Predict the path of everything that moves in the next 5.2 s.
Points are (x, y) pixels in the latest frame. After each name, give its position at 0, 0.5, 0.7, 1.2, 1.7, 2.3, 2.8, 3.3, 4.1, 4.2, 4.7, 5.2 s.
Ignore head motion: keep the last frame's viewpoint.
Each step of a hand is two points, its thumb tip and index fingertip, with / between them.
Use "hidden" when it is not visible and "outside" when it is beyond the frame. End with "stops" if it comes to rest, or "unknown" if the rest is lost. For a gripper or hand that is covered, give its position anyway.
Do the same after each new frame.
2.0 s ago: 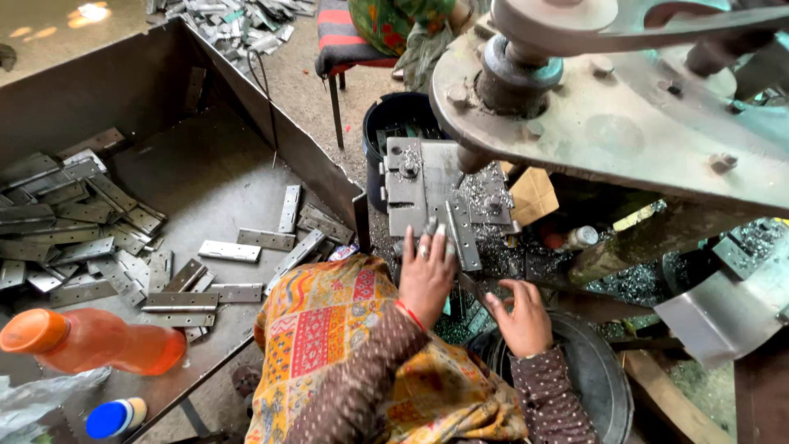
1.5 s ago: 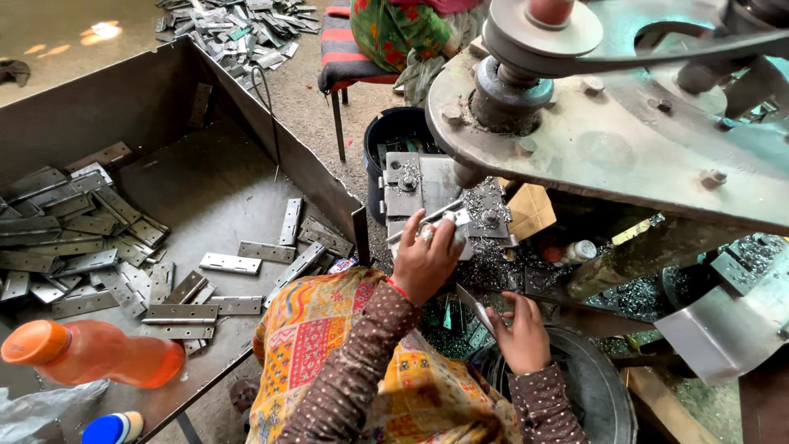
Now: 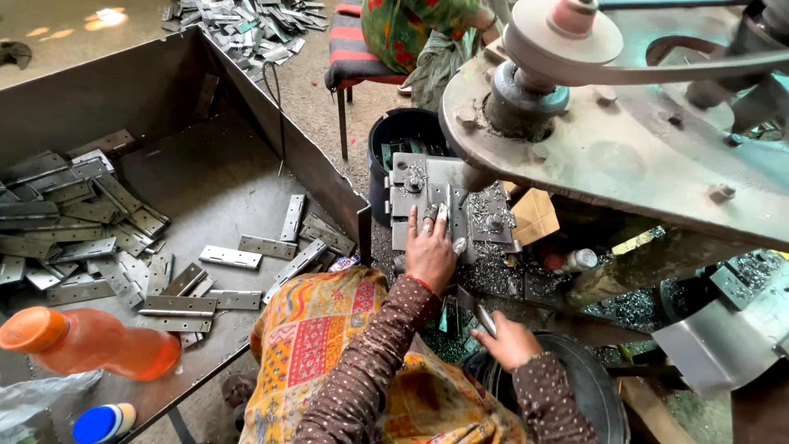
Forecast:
steel hinge: (448, 212) (448, 204) (447, 193) (444, 184) (443, 182) stops
steel hinge: (268, 247) (268, 247) (268, 247) (268, 247) (268, 247) (268, 247) (293, 237) (289, 218) (447, 240) (446, 235) (448, 225) (444, 223)
metal drill press lever: (481, 314) (482, 319) (476, 331) (482, 324) (487, 324) (508, 324) (517, 322) (493, 313) (480, 313) (477, 311) (476, 325) (469, 331)
left hand: (454, 244)/(441, 238) (448, 243)/(441, 243) (452, 228)/(443, 226) (450, 225)/(437, 226) (448, 227)/(440, 221) (290, 225)/(296, 213) (274, 242)/(281, 231) (272, 229)/(272, 213) (463, 269)/(439, 258) (460, 263)/(437, 251) (456, 264)/(440, 255) (451, 261)/(439, 254)
right hand: (477, 336)/(494, 331) (476, 342)/(497, 334) (473, 344)/(489, 339) (474, 344)/(494, 342) (481, 344)/(500, 338) (521, 317)/(532, 307) (540, 309)/(552, 305) (508, 305)/(515, 294) (486, 313)/(494, 305) (486, 313)/(493, 305) (466, 346)/(488, 341) (466, 342)/(481, 337)

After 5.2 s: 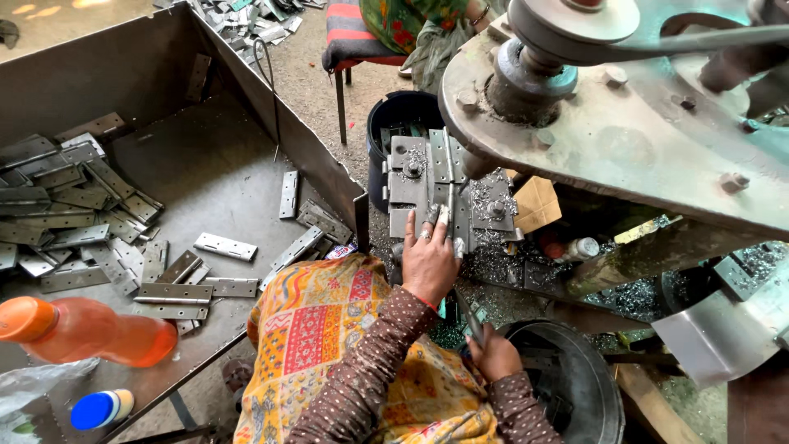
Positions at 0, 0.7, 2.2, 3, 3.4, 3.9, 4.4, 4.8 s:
steel hinge: (450, 212) (450, 198) (453, 217) (426, 210) (441, 227) (453, 220) (451, 212) (452, 199)
metal drill press lever: (472, 322) (477, 319) (479, 298) (481, 305) (482, 306) (482, 313) (475, 322) (478, 316)
left hand: (456, 252)/(444, 244) (450, 235)/(443, 224) (460, 254)/(450, 246) (438, 227)/(434, 217) (442, 256)/(432, 231) (462, 241)/(445, 225) (455, 252)/(445, 237) (450, 228)/(443, 218)
right hand: (469, 334)/(484, 329) (469, 339)/(485, 334) (492, 302)/(505, 288) (495, 304)/(508, 291) (494, 306)/(507, 293) (475, 327)/(495, 319) (469, 339)/(486, 335) (474, 332)/(494, 334)

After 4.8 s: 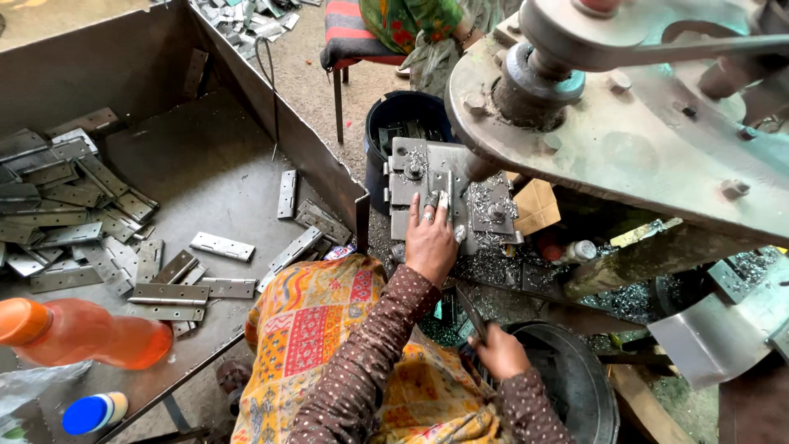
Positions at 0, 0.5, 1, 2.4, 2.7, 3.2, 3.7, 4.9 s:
steel hinge: (449, 200) (445, 196) (448, 183) (447, 159) (450, 167) stops
dark steel hinge: (180, 270) (180, 270) (180, 270) (180, 270) (180, 270) (171, 276) (163, 280) (429, 228)
metal drill press lever: (473, 317) (478, 311) (480, 299) (476, 313) (484, 301) (475, 317) (497, 293) (482, 306)
left hand: (446, 230)/(439, 219) (444, 234)/(437, 229) (446, 225)/(440, 221) (443, 202)/(437, 207) (448, 208)/(443, 208) (433, 218)/(434, 201) (186, 269)/(182, 259) (422, 211)/(415, 189)
right hand: (470, 333)/(490, 334) (473, 330)/(492, 323) (473, 325)/(493, 317) (467, 332)/(484, 334) (475, 325)/(497, 317) (469, 334)/(484, 331) (505, 299)/(516, 293) (481, 314)/(490, 301)

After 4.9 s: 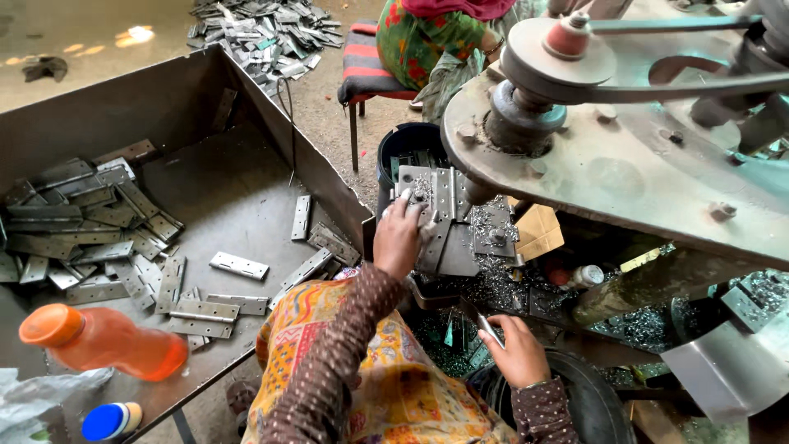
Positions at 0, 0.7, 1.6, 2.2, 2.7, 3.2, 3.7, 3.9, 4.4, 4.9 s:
dark steel hinge: (423, 242) (451, 235) (448, 218) (449, 222) (454, 201) (450, 190) (452, 234) (457, 254) (426, 235) (419, 248)
metal drill press lever: (483, 323) (479, 332) (478, 334) (475, 343) (477, 339) (475, 345) (481, 319) stops
left hand: (424, 228)/(418, 207) (461, 263)/(444, 244) (448, 253)/(444, 242) (445, 260)/(442, 251) (447, 247)/(445, 245) (443, 225)/(441, 228) (456, 276)/(451, 264) (455, 279)/(455, 266) (459, 241)/(456, 237) (442, 277)/(429, 242)
right hand: (482, 331)/(492, 318) (476, 347)/(488, 333) (470, 352)/(492, 346) (467, 360)/(486, 356) (468, 359)/(486, 357) (470, 358)/(485, 358) (493, 319)/(506, 307) (496, 318)/(508, 307) (493, 323)/(505, 312) (493, 324)/(504, 313)

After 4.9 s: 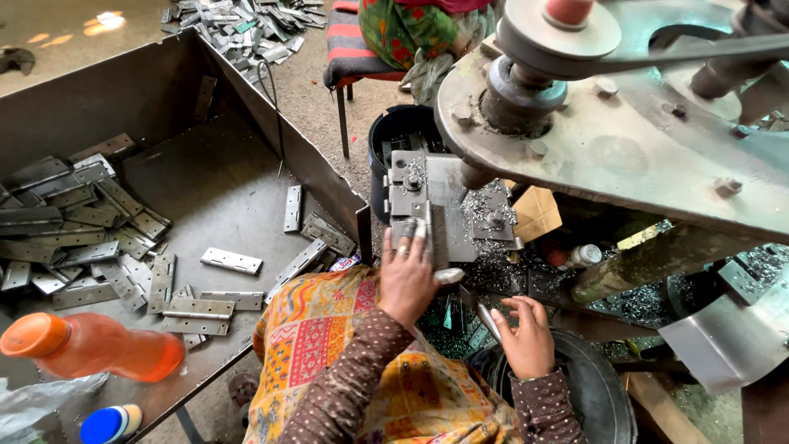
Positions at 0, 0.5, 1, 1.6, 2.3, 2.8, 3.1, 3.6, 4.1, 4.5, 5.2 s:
dark steel hinge: (417, 241) (447, 228) (444, 207) (450, 186) (450, 180) stops
steel hinge: (197, 316) (197, 316) (197, 316) (197, 316) (197, 316) (197, 316) (215, 323) (218, 314) (313, 225) (435, 237) (450, 231)
metal drill press lever: (483, 314) (475, 333) (477, 321) (480, 319) (479, 335) (498, 304) (495, 307) (489, 309) (486, 315) (484, 315) (477, 336)
left hand: (442, 268)/(427, 234) (458, 253)/(441, 234) (442, 234)/(437, 220) (447, 223)/(445, 217) (443, 223)/(442, 223) (254, 265)/(256, 264) (206, 301)/(215, 290) (219, 288)/(223, 287) (310, 239)/(301, 212) (453, 261)/(432, 232) (456, 259)/(444, 243)
right hand: (494, 313)/(506, 302) (472, 342)/(488, 338) (477, 339)/(492, 330) (476, 337)/(493, 336) (474, 350)/(492, 343) (508, 314)/(519, 308) (503, 316)/(514, 310) (500, 323)/(509, 313) (493, 326)/(502, 319) (488, 327)/(498, 319) (476, 348)/(490, 344)

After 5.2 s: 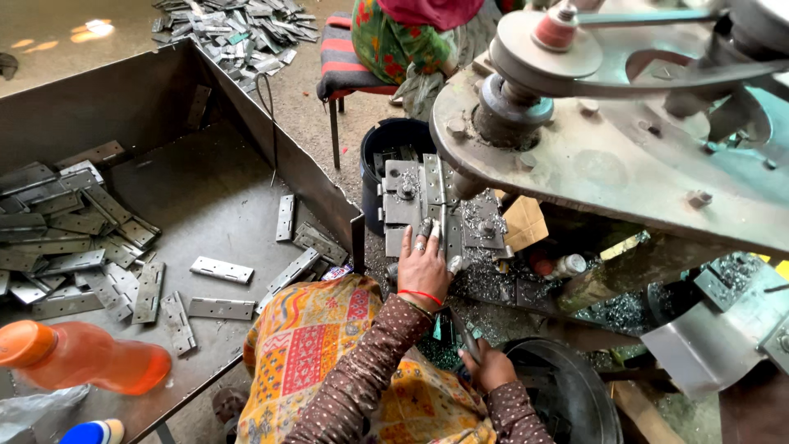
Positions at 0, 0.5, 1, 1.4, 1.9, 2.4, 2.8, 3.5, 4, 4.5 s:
steel hinge: (443, 232) (440, 212) (446, 200) (445, 199) (440, 183) (453, 244) (474, 242) (435, 224) (445, 231) (446, 229)
metal drill press lever: (467, 338) (473, 323) (481, 317) (476, 327) (472, 337) (483, 311) (474, 312) (476, 310) (469, 310) (475, 326)
left hand: (447, 260)/(436, 245) (443, 239)/(435, 231) (448, 229)/(444, 219) (443, 234)/(439, 231) (436, 217)/(432, 219) (456, 275)/(449, 264) (461, 239)/(452, 229) (422, 252)/(414, 227) (449, 266)/(438, 250) (443, 258)/(438, 247)
right hand: (466, 350)/(481, 345) (471, 341)/(485, 337) (476, 337)/(492, 331) (469, 344)/(491, 341) (465, 349)/(480, 341) (490, 309)/(504, 296) (487, 312)/(501, 300) (486, 315)/(497, 305) (478, 323)/(491, 312) (470, 343)/(490, 330)

